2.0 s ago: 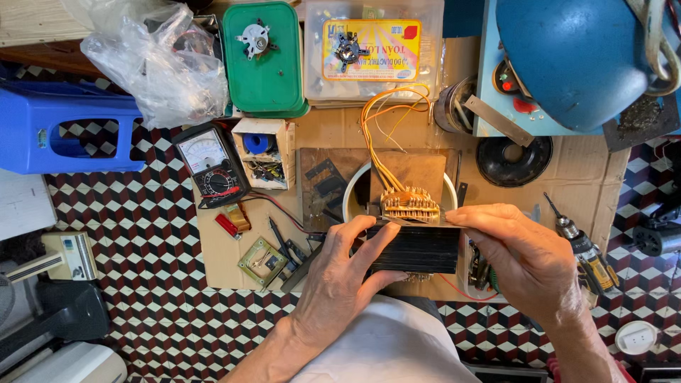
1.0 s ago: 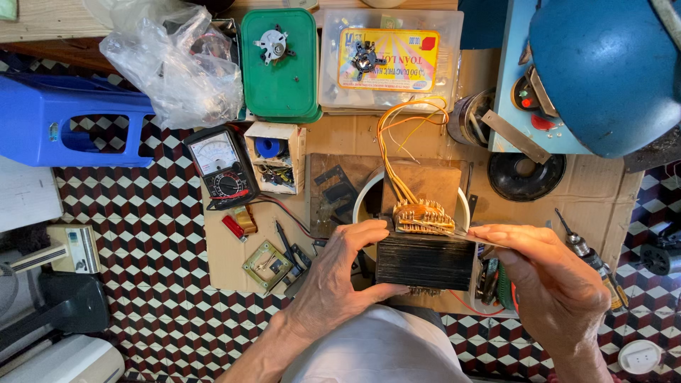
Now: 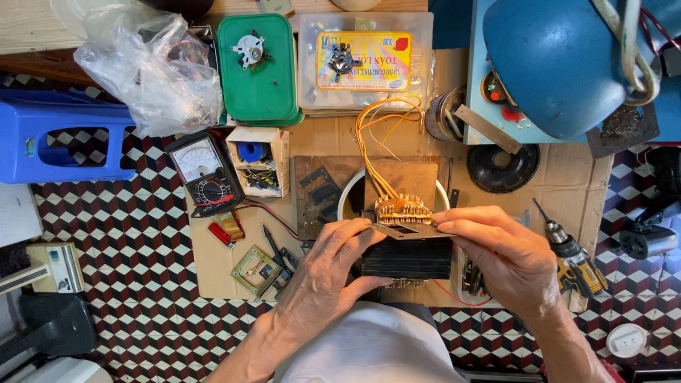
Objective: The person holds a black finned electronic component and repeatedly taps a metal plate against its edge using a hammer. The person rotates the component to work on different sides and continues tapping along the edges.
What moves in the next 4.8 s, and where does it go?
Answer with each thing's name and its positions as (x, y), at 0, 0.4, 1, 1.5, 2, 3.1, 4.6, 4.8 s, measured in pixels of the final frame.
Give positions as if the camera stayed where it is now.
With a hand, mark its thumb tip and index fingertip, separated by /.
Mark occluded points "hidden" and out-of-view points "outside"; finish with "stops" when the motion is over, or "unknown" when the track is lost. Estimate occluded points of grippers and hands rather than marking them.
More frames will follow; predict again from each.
E-shaped metal lamination plate: (415, 230) (424, 239) (424, 239) (420, 250) (421, 253) (424, 253) (414, 248) (414, 246)
left hand: (384, 288)/(379, 230) (383, 287)/(376, 236) (383, 287)/(375, 231) (384, 288)/(360, 235) (386, 291)/(366, 233) (388, 287)/(362, 226) stops
right hand: (455, 239)/(448, 225) (462, 246)/(455, 232) (461, 249)/(455, 234) (459, 258)/(450, 241) (459, 259)/(448, 242) (465, 260)/(452, 245) (450, 272)/(443, 250) (453, 271)/(440, 249)

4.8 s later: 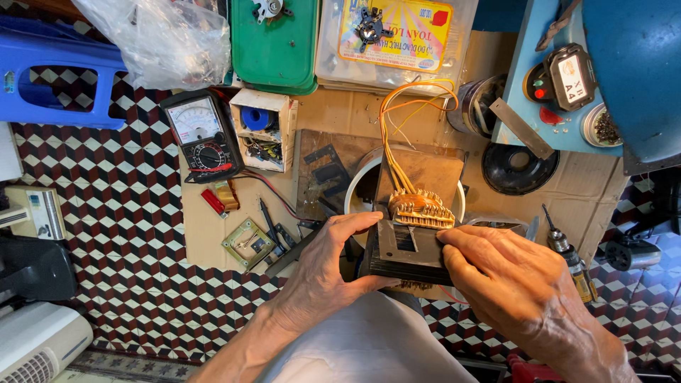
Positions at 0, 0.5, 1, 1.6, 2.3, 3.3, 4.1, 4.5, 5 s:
transformer with black laminated core and orange wires: (417, 252) (416, 254) (415, 254) (412, 253) (411, 256) (412, 258) (407, 253) (405, 246) (406, 244)
E-shaped metal lamination plate: (421, 245) (418, 240) (418, 241) (414, 240) (411, 244) (415, 248) (408, 237) stops
left hand: (389, 283)/(371, 218) (391, 283)/(368, 215) (391, 282)/(371, 218) (389, 288)/(369, 217) (374, 249)/(371, 219) (372, 252)/(375, 217) (391, 272)/(377, 210) (402, 278)/(370, 201) (398, 275)/(367, 201)
right hand: (461, 275)/(451, 251) (452, 281)/(442, 247) (461, 276)/(442, 241) (454, 273)/(437, 242) (445, 275)/(430, 243) (476, 261)/(472, 234) (428, 265)/(430, 232) (438, 265)/(427, 232) (427, 258)/(419, 234)

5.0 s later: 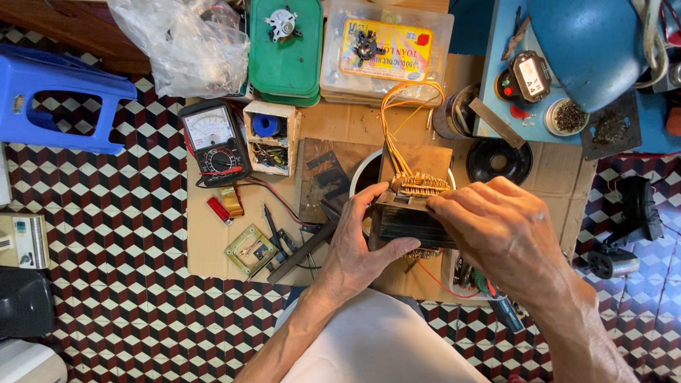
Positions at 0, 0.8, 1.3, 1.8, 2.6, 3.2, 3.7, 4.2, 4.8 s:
transformer with black laminated core and orange wires: (419, 219) (425, 218) (426, 213) (427, 213) stops
E-shaped metal lamination plate: (419, 203) (536, 210) (545, 184) (529, 190) (490, 169) (468, 131) (472, 188) (461, 198) (480, 186)
left hand: (415, 246)/(382, 186) (428, 262)/(421, 194) (418, 263)/(421, 193) (417, 251)/(423, 190) (414, 248)/(429, 188) (410, 247)/(426, 195) (412, 249)/(427, 196) (410, 247)/(427, 198) (417, 247)/(427, 197)
right hand: (440, 223)/(433, 200) (538, 228)/(537, 215) (545, 210)/(537, 199) (528, 213)/(516, 202) (493, 187)/(492, 170) (467, 150)/(464, 134) (493, 202)/(492, 186) (483, 206)/(483, 189) (494, 204)/(489, 190)

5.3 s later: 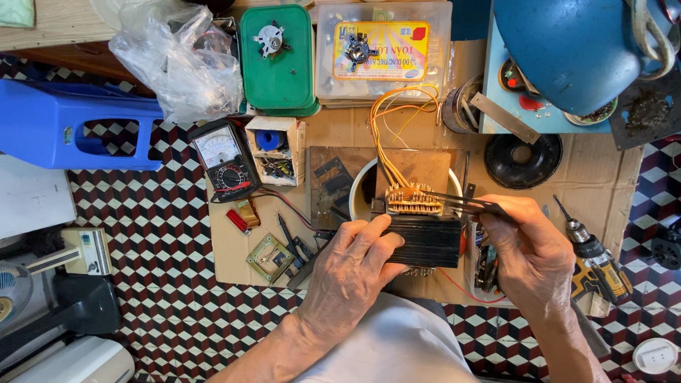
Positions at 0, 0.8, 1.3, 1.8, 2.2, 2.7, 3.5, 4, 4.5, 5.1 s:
E-shaped metal lamination plate: (471, 205) (449, 234) (432, 231) (429, 226) (425, 228) (434, 230) (436, 228) (430, 226) (430, 225) (427, 219)
left hand: (402, 272)/(398, 239) (399, 278)/(398, 224) (403, 275)/(397, 228) (403, 272)/(394, 237) (404, 274)/(393, 239) (400, 274)/(396, 227) (400, 277)/(398, 228) (400, 276)/(398, 228) (400, 276)/(398, 230) (400, 276)/(397, 222)
right hand: (487, 222)/(483, 205) (474, 240)/(471, 227) (456, 236)/(452, 222) (452, 233)/(445, 218) (453, 232)/(444, 218) (465, 238)/(457, 219) (471, 234)/(463, 217) (467, 233)/(457, 215) (465, 235)/(455, 217) (452, 230)/(448, 213)

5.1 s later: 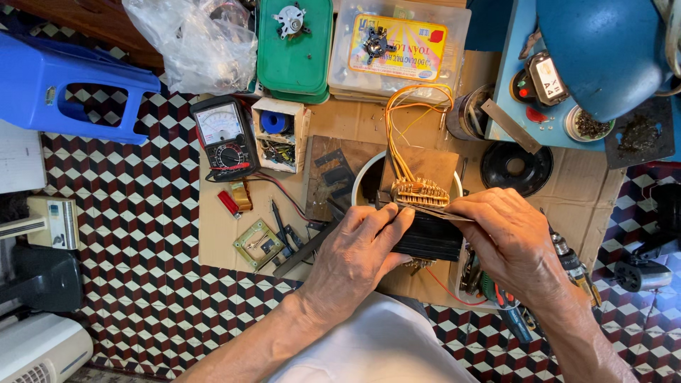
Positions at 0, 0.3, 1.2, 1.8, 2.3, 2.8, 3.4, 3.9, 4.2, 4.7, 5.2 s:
E-shaped metal lamination plate: (434, 212) (434, 215) (432, 221) (432, 229) (432, 220) (431, 221) (420, 214) stops
left hand: (402, 266)/(406, 211) (401, 266)/(406, 214) (402, 266)/(394, 236) (402, 268)/(393, 245) (402, 267)/(392, 245) (401, 268)/(392, 245) (400, 267)/(390, 244) (400, 268)/(390, 244) (401, 267)/(392, 243) (402, 267)/(392, 245) (389, 244)/(373, 222)
right hand: (457, 224)/(455, 207) (455, 226)/(452, 208) (454, 241)/(446, 211) (455, 243)/(445, 213) (457, 233)/(448, 210) (454, 234)/(447, 211) (450, 233)/(441, 208) (448, 233)/(439, 207) (441, 235)/(432, 207) (438, 249)/(424, 208) (454, 229)/(465, 188)

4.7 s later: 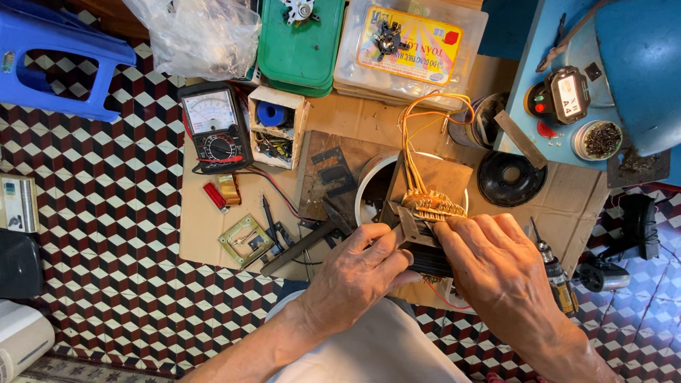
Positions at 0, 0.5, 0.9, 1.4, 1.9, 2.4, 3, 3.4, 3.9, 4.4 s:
transformer with black laminated core and orange wires: (428, 249) (432, 247) (436, 249) (436, 242) (434, 244) (430, 244) (427, 238) (426, 240) (426, 232) (431, 230)
E-shaped metal lamination plate: (432, 231) (437, 229) (441, 233) (442, 228) (438, 227) (437, 227) (434, 219) (434, 221) (433, 212) (439, 209)
left hand: (412, 281)/(404, 258) (406, 262)/(391, 238) (414, 242)/(400, 220) (413, 232)/(408, 216) (411, 229)/(404, 215) (406, 224)/(397, 214) (425, 217)/(401, 212) (425, 217)/(402, 207) (426, 212)/(403, 205) (429, 210)/(403, 185)
right hand: (450, 264)/(441, 223) (474, 249)/(487, 207) (496, 252)/(491, 235) (483, 245)/(484, 230) (479, 241)/(479, 228) (477, 237)/(478, 225) (461, 223)/(466, 216) (459, 221)/(471, 209) (458, 217)/(468, 209) (460, 214)/(463, 205)

